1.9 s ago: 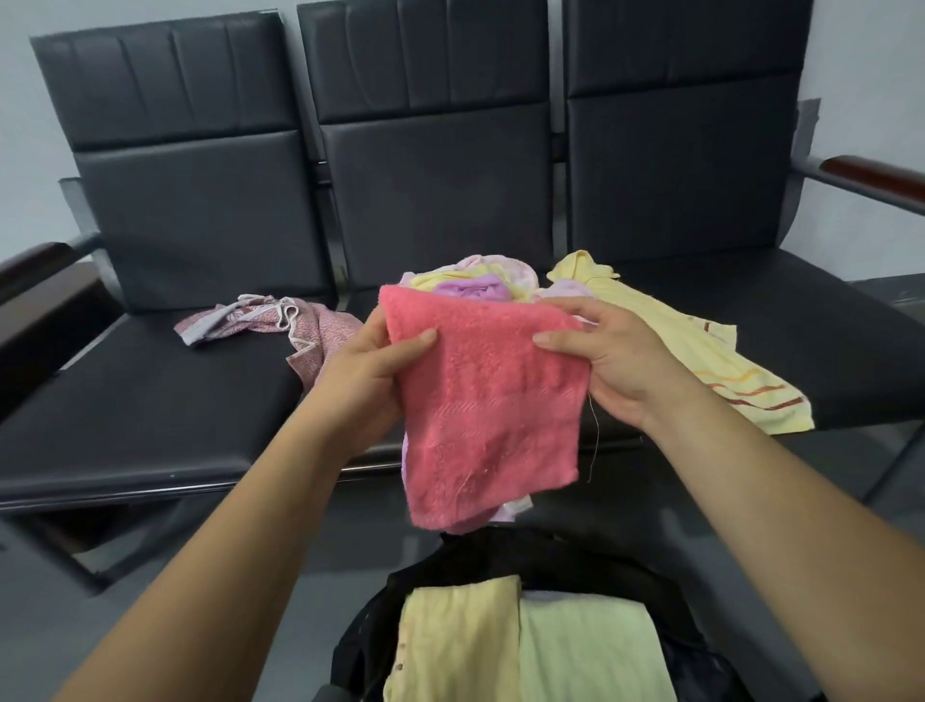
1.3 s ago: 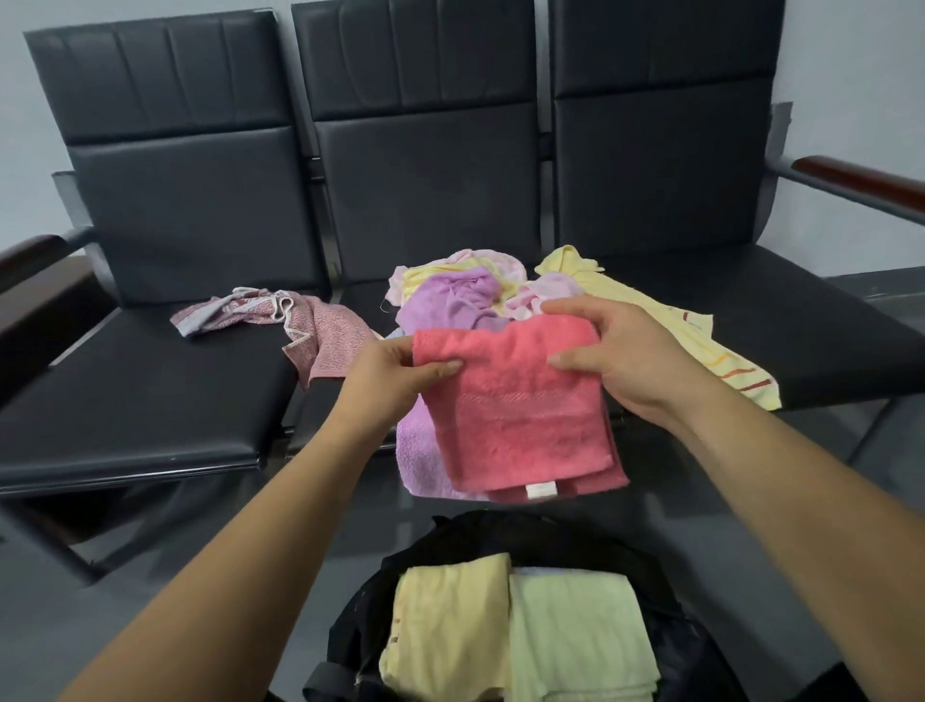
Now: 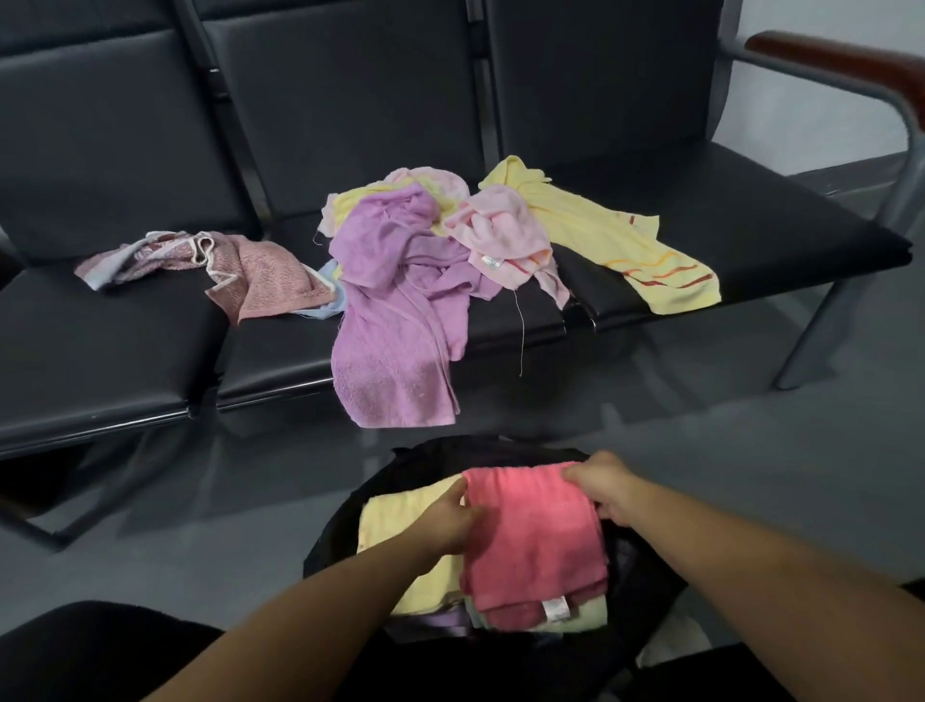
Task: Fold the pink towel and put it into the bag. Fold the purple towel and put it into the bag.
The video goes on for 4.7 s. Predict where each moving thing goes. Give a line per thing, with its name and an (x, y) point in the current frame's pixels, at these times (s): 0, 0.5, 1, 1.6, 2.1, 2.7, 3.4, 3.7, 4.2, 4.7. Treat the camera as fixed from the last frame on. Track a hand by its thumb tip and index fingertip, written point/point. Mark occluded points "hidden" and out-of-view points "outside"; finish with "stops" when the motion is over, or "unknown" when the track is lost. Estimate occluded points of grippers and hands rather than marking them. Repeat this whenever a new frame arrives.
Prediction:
pink towel: (532, 541) (522, 519) stops
purple towel: (396, 352) (396, 352) (381, 336) (334, 298) (315, 351) (340, 336) (269, 332) (291, 357) (326, 345) (323, 362)
left hand: (488, 505)/(485, 488) (452, 393)/(455, 402) (375, 322)/(358, 330) (326, 275)/(334, 266) (350, 297)/(391, 282) (317, 261)/(337, 252) (326, 268)/(307, 278) (324, 260)/(289, 284) (288, 280)/(276, 268) (328, 282)/(313, 271)
right hand: (562, 478)/(566, 482) (522, 365)/(524, 379) (424, 303)/(438, 313) (391, 232)/(385, 241) (377, 241)/(368, 273) (373, 257)/(381, 264) (349, 286)/(372, 262) (372, 293)/(384, 292) (401, 276)/(429, 280) (380, 313)/(406, 320)

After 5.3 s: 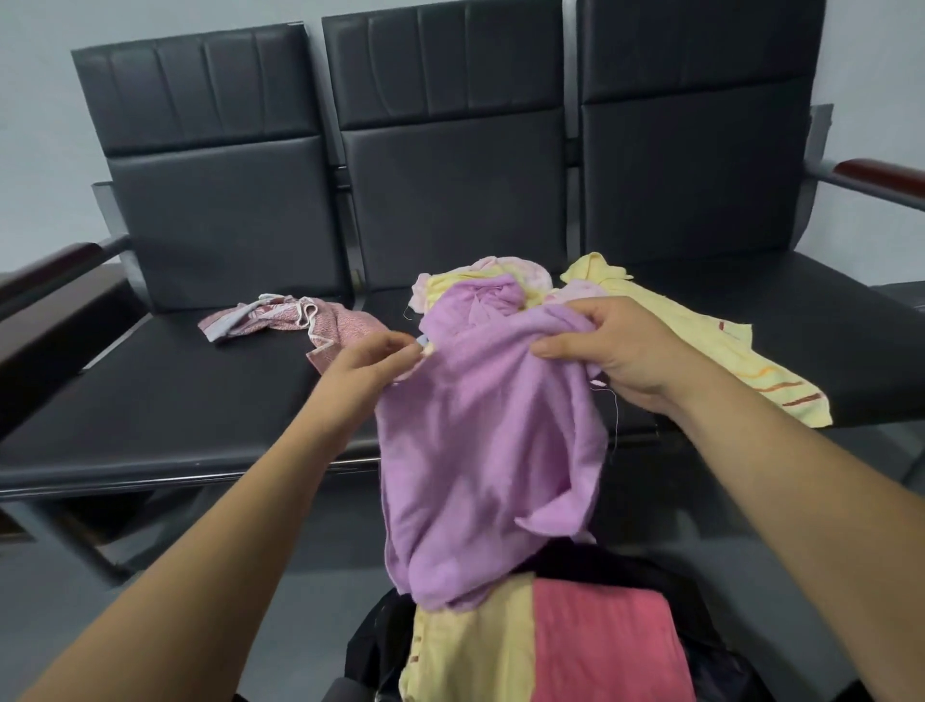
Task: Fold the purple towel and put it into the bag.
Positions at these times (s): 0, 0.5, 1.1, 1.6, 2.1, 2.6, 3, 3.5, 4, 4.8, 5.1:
purple towel: (488, 452) (494, 464) (486, 445) (487, 459) (508, 483) (509, 428) (502, 409) (512, 362) (524, 388) (518, 409) (513, 417)
left hand: (420, 349)/(427, 356) (459, 338)/(468, 344) (349, 312)/(365, 310) (400, 333)/(403, 340) (473, 364)/(476, 384) (481, 399)/(465, 401) (432, 311)/(432, 306) (407, 134)/(401, 145) (451, 71)/(449, 94) (474, 312)/(498, 305) (457, 244)/(495, 259)
right hand: (532, 353)/(527, 341) (505, 405)/(545, 394) (600, 378)/(602, 379) (573, 326)/(567, 329) (498, 367)/(489, 369) (550, 301)/(542, 308) (575, 287)/(576, 278) (605, 154)/(590, 156) (564, 85)/(553, 91) (599, 187)/(586, 191) (557, 263)/(507, 296)

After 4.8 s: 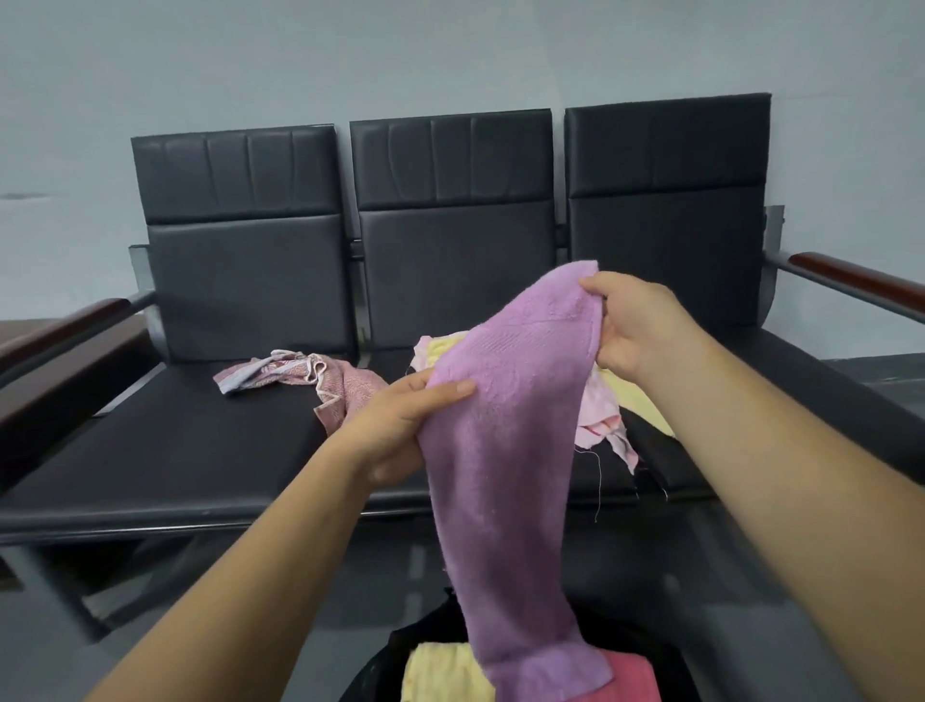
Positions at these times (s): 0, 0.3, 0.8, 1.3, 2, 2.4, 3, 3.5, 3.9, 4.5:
purple towel: (509, 470) (504, 477) (526, 499) (494, 486) (501, 485) (506, 455) (506, 473) (507, 477) (509, 464) (510, 440)
left hand: (474, 389)/(494, 382) (463, 332)/(492, 342) (500, 419)/(502, 419) (462, 371)/(478, 350) (454, 381)/(468, 364) (441, 364)/(459, 375) (444, 364)/(462, 390) (437, 381)/(450, 382) (436, 383)/(439, 368) (440, 376)/(443, 363)
right hand: (576, 290)/(567, 291) (543, 349)/(502, 372) (533, 367)/(523, 364) (516, 404)/(501, 393) (552, 374)/(542, 359) (564, 353)/(542, 356) (556, 365)/(541, 368) (567, 367)/(553, 372) (566, 370)/(555, 363) (574, 357)/(572, 351)

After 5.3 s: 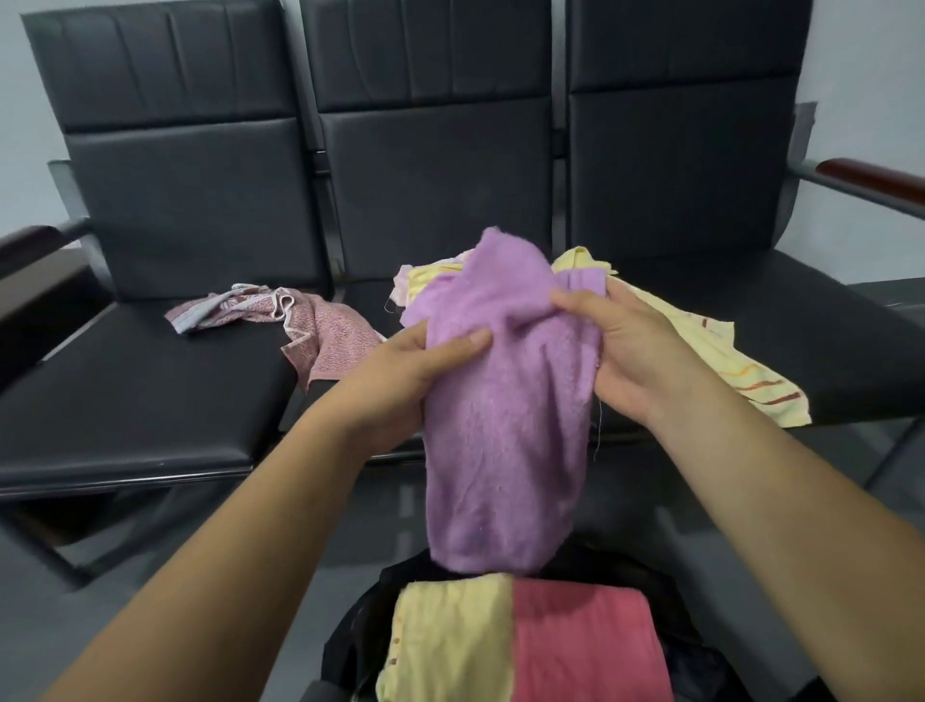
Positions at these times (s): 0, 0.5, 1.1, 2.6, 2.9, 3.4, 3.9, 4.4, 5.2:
purple towel: (506, 408) (484, 409) (541, 416) (571, 474) (579, 540) (612, 688) (623, 649) stops
purple towel: (460, 280) (460, 280) (460, 280) (460, 280) (460, 280) (460, 280) (460, 280) (478, 346) (516, 363)
left hand: (485, 336)/(503, 329) (435, 290)/(477, 303) (487, 355)/(492, 359) (485, 400)/(492, 386) (508, 478)/(513, 454) (513, 578)/(502, 580) (482, 426)/(487, 431) (451, 398)/(439, 398) (488, 366)/(503, 356)
right hand: (547, 291)/(550, 278) (531, 333)/(489, 347) (569, 317)/(555, 318) (618, 413)/(611, 388) (616, 498)/(605, 472) (654, 630)/(664, 621) (564, 435)/(552, 439) (501, 413)/(514, 407) (545, 346)/(532, 380)

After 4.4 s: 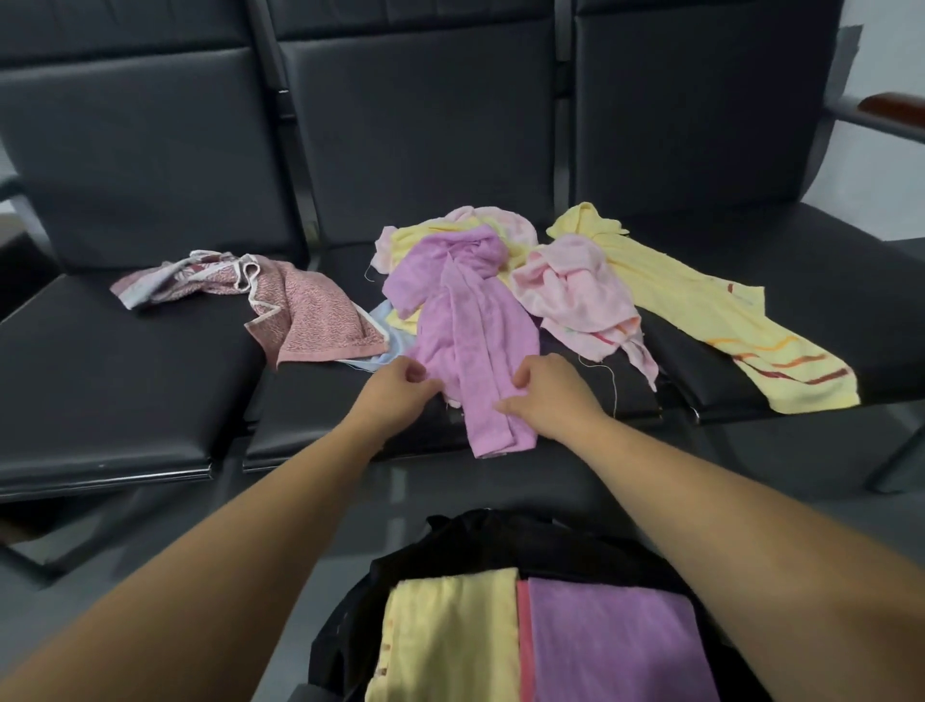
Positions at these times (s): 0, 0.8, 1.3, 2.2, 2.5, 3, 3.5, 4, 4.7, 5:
purple towel: (470, 333) (494, 351) (469, 385) (566, 295) (658, 423) (737, 504) (585, 567) (547, 539) (457, 531) (458, 498)
left hand: (441, 382)/(427, 381) (484, 349)/(503, 337) (430, 302)/(430, 309) unknown
right hand: (500, 398)/(515, 390) (555, 321)/(538, 363) (568, 330)/(561, 351) unknown

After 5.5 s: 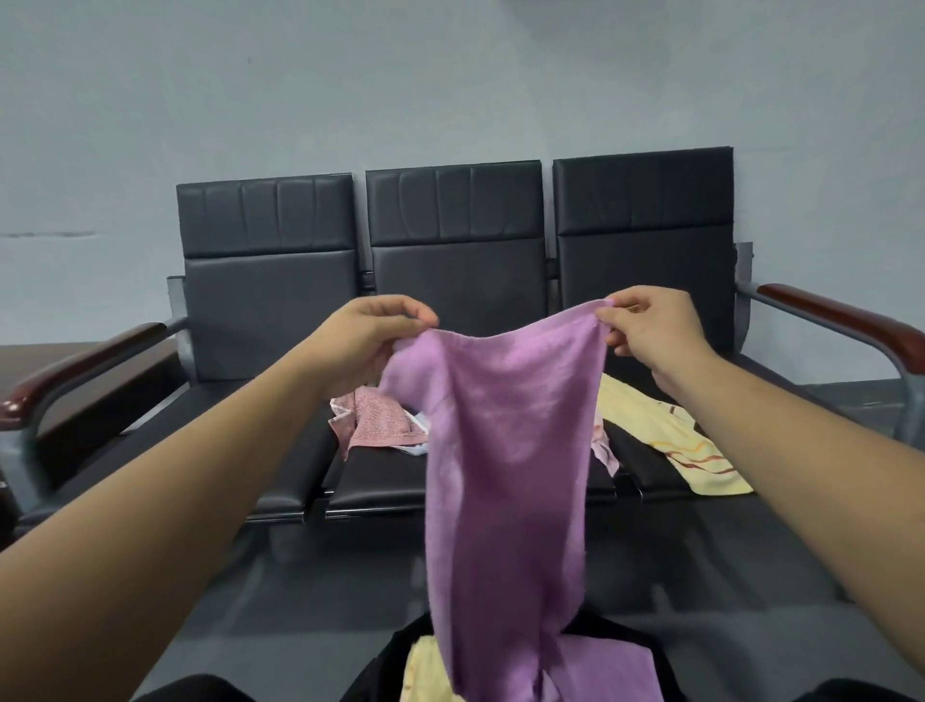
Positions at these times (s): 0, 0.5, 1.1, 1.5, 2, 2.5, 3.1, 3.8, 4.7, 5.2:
purple towel: (509, 485) (490, 508) (510, 483) (500, 423) (501, 436) (518, 431) (499, 471) (512, 464) (502, 462) (480, 473)
left hand: (423, 336)/(435, 330) (491, 326)/(478, 336) (450, 367)/(411, 365) (453, 278)/(409, 268) (475, 262)/(464, 270) (501, 412)/(505, 413) (481, 371)/(498, 370) (479, 437)/(488, 443) (450, 404)/(461, 413) (445, 401)/(458, 404)
right hand: (607, 313)/(603, 304) (486, 358)/(495, 360) (544, 329)/(555, 333) (568, 243)/(570, 242) (535, 265)/(534, 258) (525, 252)/(524, 249) (538, 384)/(503, 407) (533, 384)/(527, 383) (526, 389)/(518, 385) (532, 401)/(526, 397)

